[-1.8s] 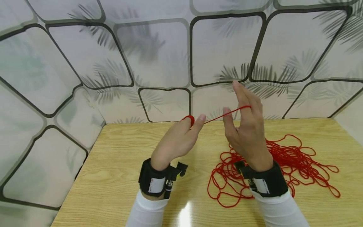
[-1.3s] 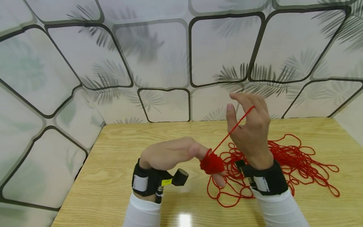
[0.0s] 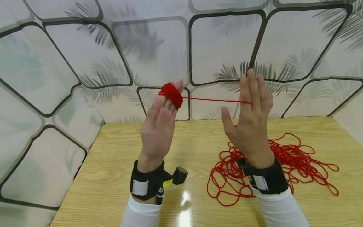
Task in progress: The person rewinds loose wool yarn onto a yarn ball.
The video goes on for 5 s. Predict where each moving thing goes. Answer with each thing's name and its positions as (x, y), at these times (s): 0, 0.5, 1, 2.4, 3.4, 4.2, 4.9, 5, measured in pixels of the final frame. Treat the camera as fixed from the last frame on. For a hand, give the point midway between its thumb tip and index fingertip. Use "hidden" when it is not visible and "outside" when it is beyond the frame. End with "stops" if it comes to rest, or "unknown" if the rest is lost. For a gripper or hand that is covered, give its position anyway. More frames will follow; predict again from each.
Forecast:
red wound yarn ball: (171, 95) (205, 150) (193, 132) (172, 117) (175, 118) (164, 117) (157, 89) (157, 89)
left hand: (167, 89) (213, 144) (186, 136) (164, 120) (169, 121) (154, 120) (148, 87) (148, 87)
right hand: (232, 94) (231, 95) (214, 108) (242, 101) (241, 100) (236, 97) (220, 111) (219, 111)

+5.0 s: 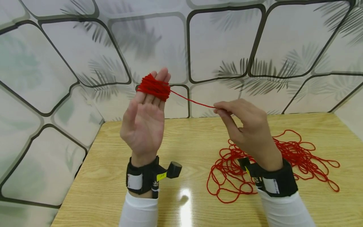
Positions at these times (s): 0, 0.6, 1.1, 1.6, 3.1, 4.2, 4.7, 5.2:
red wound yarn ball: (154, 88) (148, 87) (144, 87) (134, 86) (197, 109) (199, 99) (214, 122) (217, 126)
left hand: (145, 85) (138, 85) (131, 85) (131, 83) (195, 103) (191, 92) (204, 110) (207, 113)
right hand: (217, 109) (216, 109) (227, 99) (225, 136) (217, 130) (202, 131) (241, 104) (239, 100)

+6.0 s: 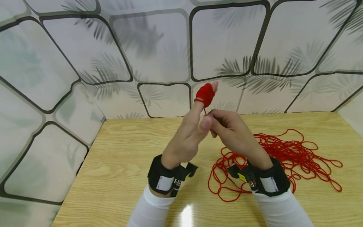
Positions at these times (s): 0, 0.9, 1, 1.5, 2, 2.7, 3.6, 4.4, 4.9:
red wound yarn ball: (205, 95) (229, 120) (237, 125) (253, 140) (243, 129) (213, 103) (221, 123) (216, 106) (191, 91)
left hand: (212, 100) (247, 144) (251, 155) (257, 177) (257, 164) (236, 121) (218, 121) (197, 96) (171, 87)
right hand: (206, 124) (240, 106) (242, 105) (231, 114) (236, 104) (225, 112) (234, 110) (217, 109) (204, 124)

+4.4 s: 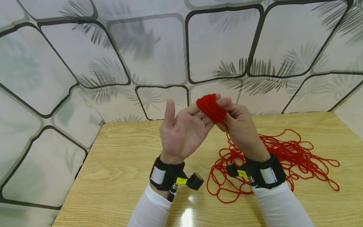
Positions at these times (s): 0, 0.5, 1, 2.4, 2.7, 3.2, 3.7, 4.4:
red wound yarn ball: (212, 108) (187, 94) (203, 102) (217, 129) (217, 129) (217, 129) (233, 130) (206, 112)
left hand: (193, 98) (167, 90) (187, 93) (211, 114) (211, 115) (208, 116) (236, 148) (203, 122)
right hand: (214, 111) (200, 125) (212, 123) (253, 96) (254, 93) (232, 101) (219, 111) unknown

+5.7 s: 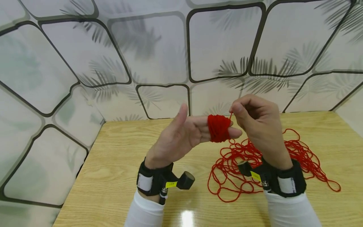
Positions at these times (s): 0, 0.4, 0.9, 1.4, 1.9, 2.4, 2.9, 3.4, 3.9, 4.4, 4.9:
red wound yarn ball: (219, 128) (220, 130) (222, 134) (205, 111) (198, 105) (205, 121) (225, 135) (206, 111) (218, 137) (217, 126) (209, 108)
left hand: (208, 114) (210, 118) (217, 126) (193, 101) (191, 96) (209, 117) (216, 130) (191, 99) (219, 124) (216, 120) (208, 103)
right hand: (232, 110) (223, 112) (219, 116) (214, 118) (214, 117) (213, 125) (216, 121) (219, 125) (226, 132) (216, 123) (217, 117)

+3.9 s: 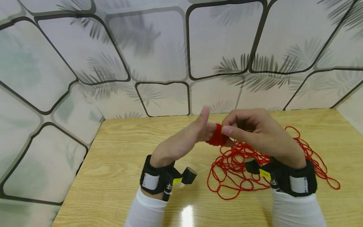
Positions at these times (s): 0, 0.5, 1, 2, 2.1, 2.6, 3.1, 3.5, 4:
red wound yarn ball: (217, 135) (217, 125) (208, 106) (215, 100) (217, 102) (221, 102) (227, 107) (231, 106) (240, 101)
left hand: (219, 123) (216, 119) (208, 101) (207, 94) (208, 95) (213, 99) (218, 103) (221, 107) (217, 103)
right hand: (226, 131) (216, 121) (217, 115) (212, 109) (212, 109) (218, 109) (215, 114) (216, 110) (225, 101)

